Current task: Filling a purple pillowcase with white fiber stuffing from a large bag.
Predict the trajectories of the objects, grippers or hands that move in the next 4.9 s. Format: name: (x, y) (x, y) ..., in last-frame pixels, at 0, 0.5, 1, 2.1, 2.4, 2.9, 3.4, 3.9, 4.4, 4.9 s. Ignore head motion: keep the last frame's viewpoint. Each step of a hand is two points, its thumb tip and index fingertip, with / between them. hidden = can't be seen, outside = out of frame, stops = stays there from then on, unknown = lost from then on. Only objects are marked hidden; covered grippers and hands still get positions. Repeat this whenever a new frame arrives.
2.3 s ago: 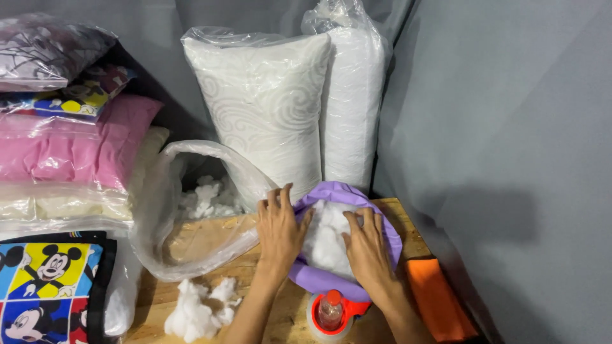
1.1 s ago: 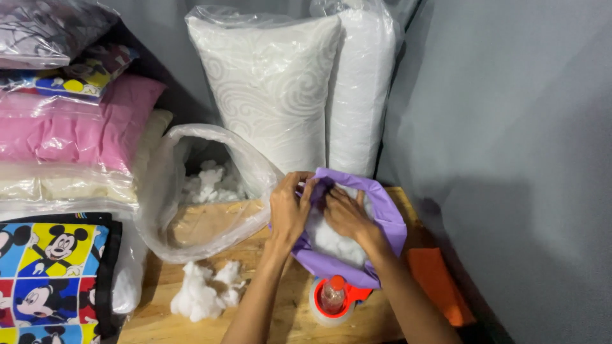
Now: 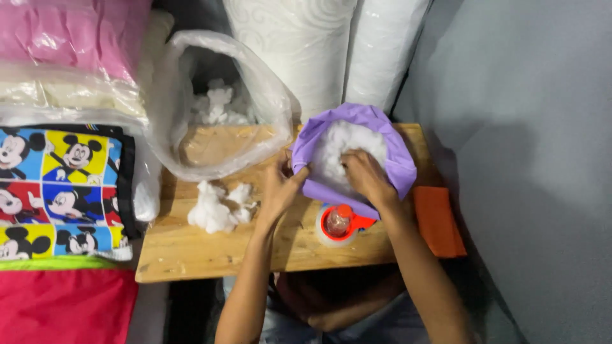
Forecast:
small tuft of white fiber stuffing: (242, 201) (241, 204) (240, 206) (249, 216) (249, 216) (249, 216) (244, 218) (255, 201) (292, 188) (335, 142)
left hand: (308, 168)/(302, 165) (246, 191)/(247, 183) (233, 216)/(219, 197) (233, 218)/(225, 208) (232, 219)/(228, 211) (258, 226)/(247, 207) (239, 221)/(240, 210) (238, 224)/(232, 206) (292, 190)/(292, 176) (337, 159)/(330, 137)
right hand: (347, 168)/(342, 171) (329, 175)/(326, 172) (241, 205)/(237, 185) (356, 137)/(356, 134) (361, 140)/(354, 130) (329, 153)/(331, 146) (254, 212)/(251, 212) (261, 208)/(260, 203) (307, 193)/(305, 185) (342, 146)/(341, 137)

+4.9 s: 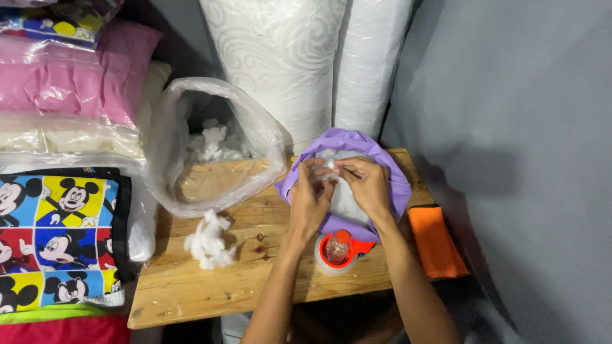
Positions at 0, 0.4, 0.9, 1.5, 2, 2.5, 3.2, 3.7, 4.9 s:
large clump of white fiber stuffing: (209, 241) (209, 241) (209, 241) (209, 241) (211, 234) (218, 244) (263, 246) (260, 247) (262, 235)
left hand: (331, 184)/(322, 163) (308, 188)/(294, 172) (306, 181)/(299, 174) (298, 182)/(292, 184) (232, 249)/(224, 227) (224, 262)/(222, 243) (278, 253)/(272, 235) (281, 252)/(263, 229) (265, 245)/(262, 225)
right hand: (335, 171)/(333, 162) (341, 168)/(335, 172) (320, 172)/(317, 165) (320, 171)/(325, 150) (307, 204)/(307, 177) (231, 265)/(229, 250) (278, 245)/(277, 228) (306, 199)/(317, 187) (299, 208)/(289, 203)

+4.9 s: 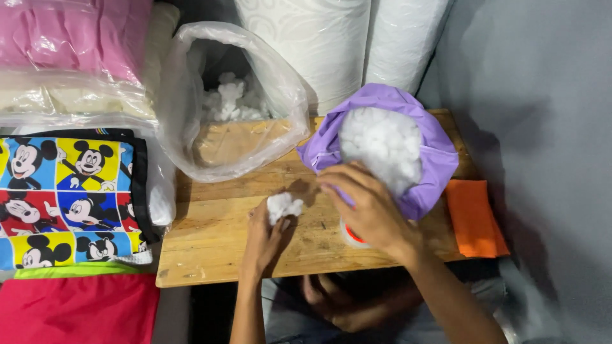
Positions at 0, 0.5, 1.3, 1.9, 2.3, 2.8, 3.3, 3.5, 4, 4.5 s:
large clump of white fiber stuffing: (282, 207) (274, 211) (284, 202) (306, 200) (315, 192) (319, 194) (299, 205) (305, 198) (330, 197) (327, 180)
left hand: (286, 218)/(282, 196) (298, 205)/(286, 191) (283, 190)/(288, 174) (315, 181)/(298, 170) (322, 188)/(323, 165) (332, 199)/(319, 181) (288, 195)/(297, 168) (302, 190)/(300, 162) (343, 191)/(324, 147) (339, 187)/(328, 177)
right hand: (324, 186)/(314, 181) (310, 201)/(304, 195) (368, 135)/(353, 131) (317, 213)/(314, 178) (327, 197)/(320, 164) (360, 156)/(362, 145) (364, 134)/(357, 129) (367, 137)/(358, 123) (329, 190)/(320, 177) (349, 163)/(351, 161)

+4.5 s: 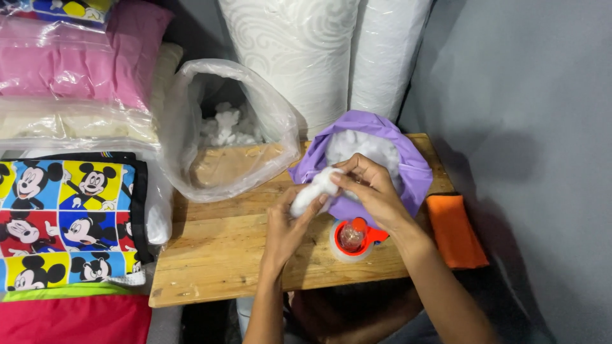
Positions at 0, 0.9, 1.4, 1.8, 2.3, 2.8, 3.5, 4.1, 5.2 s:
large clump of white fiber stuffing: (315, 192) (254, 196) (255, 199) (258, 200) (279, 186) (273, 178) (303, 183) (298, 174) (219, 207)
left hand: (326, 200)/(317, 191) (251, 187)/(257, 191) (253, 191)/(259, 196) (257, 190)/(266, 196) (277, 179)/(276, 171) (282, 175)/(277, 166) (309, 186)/(300, 180) (292, 182)/(289, 175) (212, 215)/(210, 215)
right hand: (334, 177)/(336, 176) (357, 156)/(366, 148) (344, 157)/(346, 143) (341, 154)/(337, 145) (337, 164)/(341, 154) (339, 187)/(339, 175) (338, 165)/(333, 155) (305, 222)/(310, 195) (349, 148)/(345, 142)

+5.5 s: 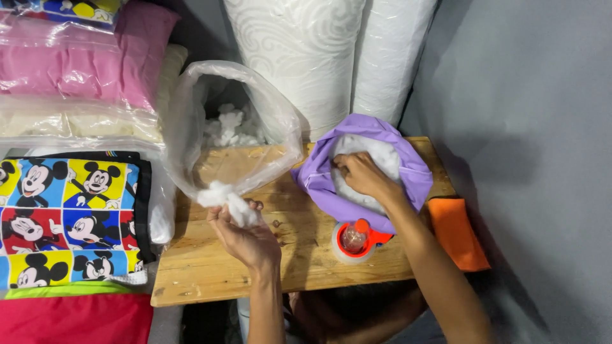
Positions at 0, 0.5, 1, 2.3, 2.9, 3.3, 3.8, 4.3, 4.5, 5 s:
large clump of white fiber stuffing: (229, 203) (306, 182) (317, 188) (241, 201) (255, 201) (282, 194) (316, 194) (244, 208) (249, 211) (280, 197)
left hand: (223, 207)/(217, 208) (318, 191)/(302, 179) (328, 199)/(322, 190) (229, 199)/(234, 199) (242, 194)/(250, 196) (277, 187)/(284, 189) (320, 187)/(317, 185) (229, 202)/(239, 193) (230, 205)/(244, 200) (272, 193)/(277, 177)
right hand: (340, 168)/(332, 165) (320, 193)/(321, 152) (328, 184)/(324, 168) (379, 163)/(373, 153) (341, 176)/(332, 173) (343, 178)/(332, 173) (327, 192)/(321, 177) (374, 147)/(375, 139) (365, 151)/(365, 145) (356, 169)/(350, 154)

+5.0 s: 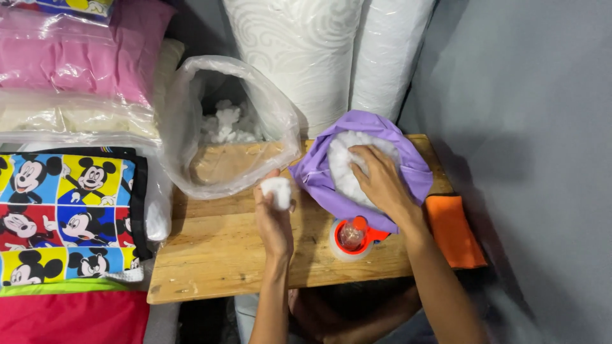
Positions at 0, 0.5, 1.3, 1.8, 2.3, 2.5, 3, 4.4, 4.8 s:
large clump of white fiber stuffing: (276, 192) (297, 179) (269, 195) (301, 180) (341, 152) (348, 143) hidden hidden hidden
left hand: (269, 189)/(274, 172) (290, 178)/(285, 170) (261, 192)/(267, 190) (299, 176)/(304, 179) (343, 158)/(329, 141) (344, 166)/(334, 143) (322, 139)/(313, 144) (331, 163)/(317, 156) (369, 151)/(367, 150)
right hand: (354, 165)/(347, 150) (335, 186)/(337, 179) (341, 144)/(337, 139) (334, 173)/(339, 145) (338, 159)/(343, 133) (356, 139)/(362, 130) (341, 150)/(338, 147) (337, 162)/(337, 150) (358, 159)/(365, 135)

